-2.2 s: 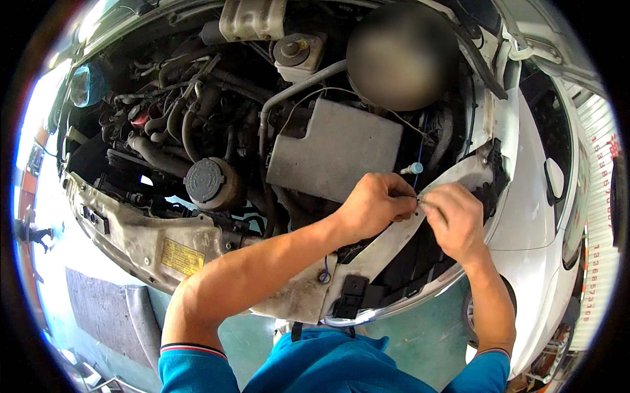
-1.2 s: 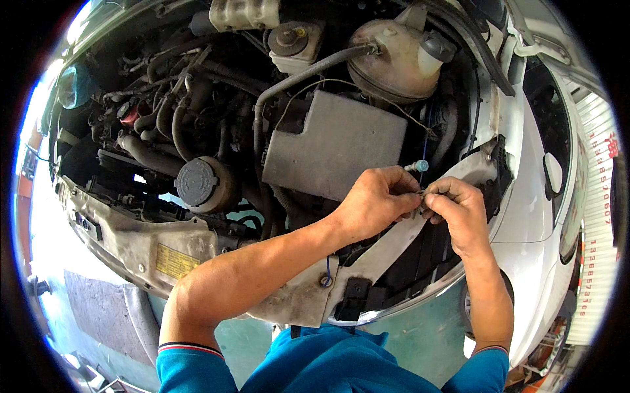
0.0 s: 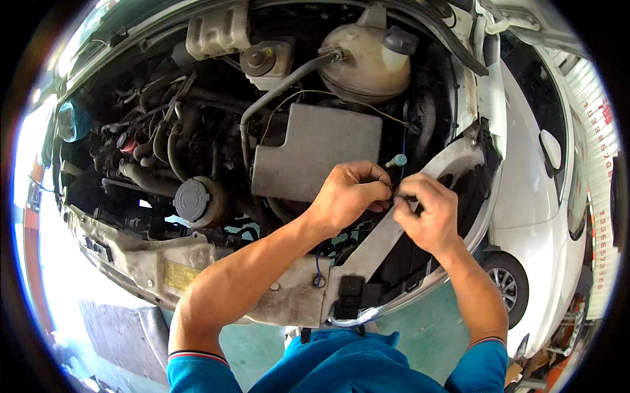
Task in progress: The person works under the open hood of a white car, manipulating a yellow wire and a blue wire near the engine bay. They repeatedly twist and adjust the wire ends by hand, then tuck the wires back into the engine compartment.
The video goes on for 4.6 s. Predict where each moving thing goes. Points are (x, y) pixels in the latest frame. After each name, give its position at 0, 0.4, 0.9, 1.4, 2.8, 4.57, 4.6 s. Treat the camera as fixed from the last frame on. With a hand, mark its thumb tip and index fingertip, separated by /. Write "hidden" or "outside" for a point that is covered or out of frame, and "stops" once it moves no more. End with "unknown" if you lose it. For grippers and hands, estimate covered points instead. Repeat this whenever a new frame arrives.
yellow wire: (393, 195) (398, 190) (392, 185) (387, 181) (399, 193) hidden hidden
blue wire: (318, 261) (318, 260) (379, 207) (377, 207) (318, 258) stops
left hand: (388, 190)/(389, 188) (393, 189)/(394, 189) (386, 185)/(389, 172) (378, 184)/(377, 168) (389, 192)/(391, 187) (394, 206)/(395, 201) (394, 206)/(395, 201)
right hand: (399, 199)/(402, 193) (401, 197)/(402, 187) (406, 196)/(406, 188) (403, 197)/(405, 192) (402, 200)/(410, 194) (410, 204)/(405, 193) (410, 204)/(406, 194)

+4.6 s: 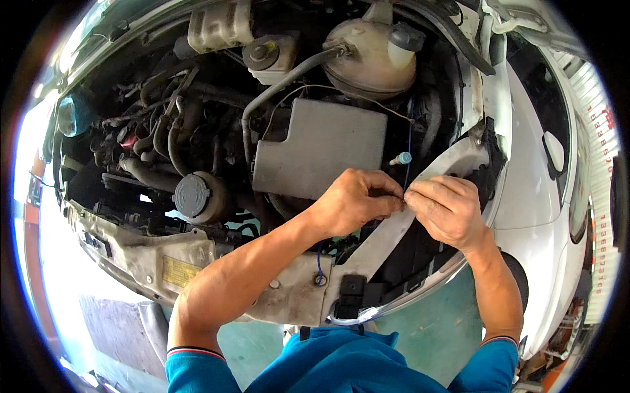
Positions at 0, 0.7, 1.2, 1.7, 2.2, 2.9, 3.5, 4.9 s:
blue wire: (319, 255) (322, 262) (322, 263) (322, 262) (323, 260) (325, 264) stops
right hand: (414, 203)/(410, 193) (427, 195)/(423, 179) (414, 205)/(416, 201) (419, 209)/(411, 195) (417, 204)/(417, 197) (426, 198)/(420, 187) (410, 197)/(413, 202) (408, 193)/(416, 194)

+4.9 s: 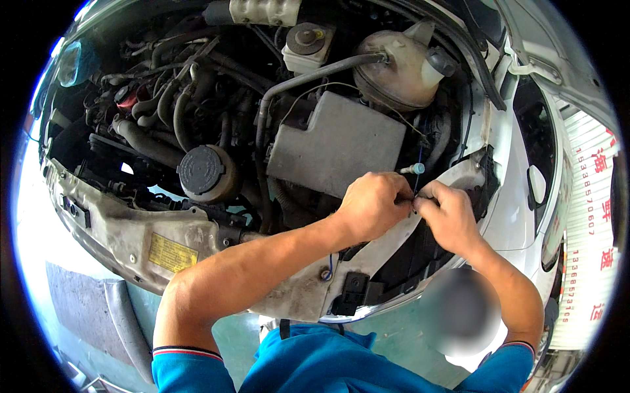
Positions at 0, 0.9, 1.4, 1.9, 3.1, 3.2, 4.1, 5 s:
yellow wire: hidden hidden (412, 204) hidden (403, 194) (402, 196) (398, 191) (411, 202)
blue wire: (331, 262) (331, 259) (333, 258) (332, 258) (344, 229) (339, 232) (383, 209) (331, 245)
left hand: (408, 207)/(404, 197) (408, 208)/(405, 200) (407, 206)/(405, 197) (407, 205)/(404, 196) (397, 198)/(392, 191) (395, 198)/(392, 188) (390, 197)/(390, 185) (407, 208)/(406, 201)
right hand: (417, 200)/(423, 202) (426, 206)/(428, 201) (431, 203)/(429, 190) (416, 198)/(421, 198) (410, 199)/(406, 180) (404, 206)/(404, 178) (403, 200)/(406, 183) (423, 208)/(425, 202)

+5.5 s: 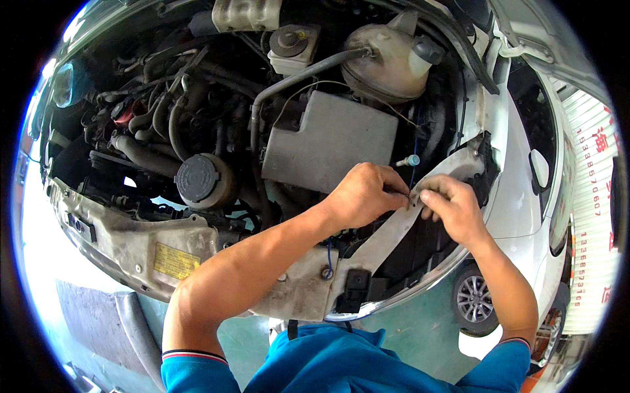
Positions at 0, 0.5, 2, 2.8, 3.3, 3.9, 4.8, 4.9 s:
yellow wire: (408, 200) (408, 201) (406, 198) (387, 183) (396, 187) (395, 196) (390, 185) (389, 184)
blue wire: (330, 246) (331, 243) (330, 243) (331, 236) (382, 205) (381, 204) (370, 205) (369, 204)
left hand: (406, 204)/(403, 197) (403, 204)/(401, 196) (402, 202)/(399, 194) (386, 189)/(388, 173) (385, 190)/(390, 177) (379, 195)/(379, 184) (373, 184)/(374, 176) (374, 183)/(376, 176)
right hand: (425, 194)/(418, 196) (420, 204)/(419, 193) (421, 197)/(415, 188) (396, 197)/(400, 174) (392, 197)/(402, 177) (392, 200)/(401, 183) (389, 197)/(389, 182) (388, 198)/(389, 184)

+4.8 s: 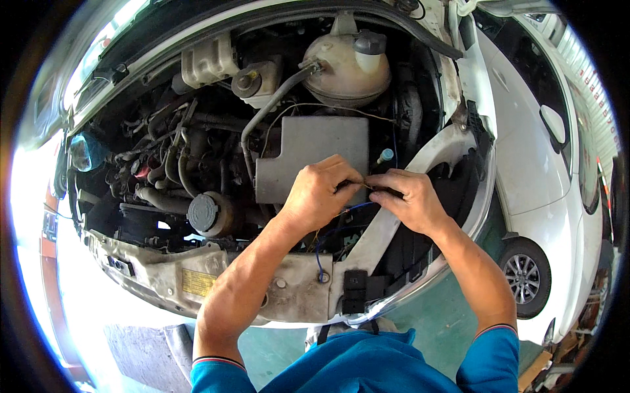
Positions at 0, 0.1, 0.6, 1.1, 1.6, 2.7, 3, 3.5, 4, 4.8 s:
yellow wire: (362, 185) (362, 185) (360, 187) (350, 185) (352, 190) (335, 217) (332, 202) stops
blue wire: (352, 207) (352, 207) (351, 209) (352, 209) (318, 244) (354, 207) (342, 219) (345, 232) (345, 232) hidden
left hand: (355, 187)/(355, 179) (356, 186)/(356, 179) (357, 186)/(358, 182) (353, 192)/(354, 176) (364, 196)/(362, 187) (351, 192)/(336, 167) (257, 256)/(251, 233) (288, 352)/(288, 352) (282, 376)/(281, 375) (313, 371)/(313, 377)
right hand: (374, 196)/(371, 182) (373, 197)/(372, 183) (374, 201)/(375, 191) (378, 203)/(374, 180) (376, 199)/(375, 178) (367, 193)/(364, 174) (365, 190)/(360, 171) (464, 210)/(462, 197) (406, 365)/(408, 365) (424, 368)/(424, 370)

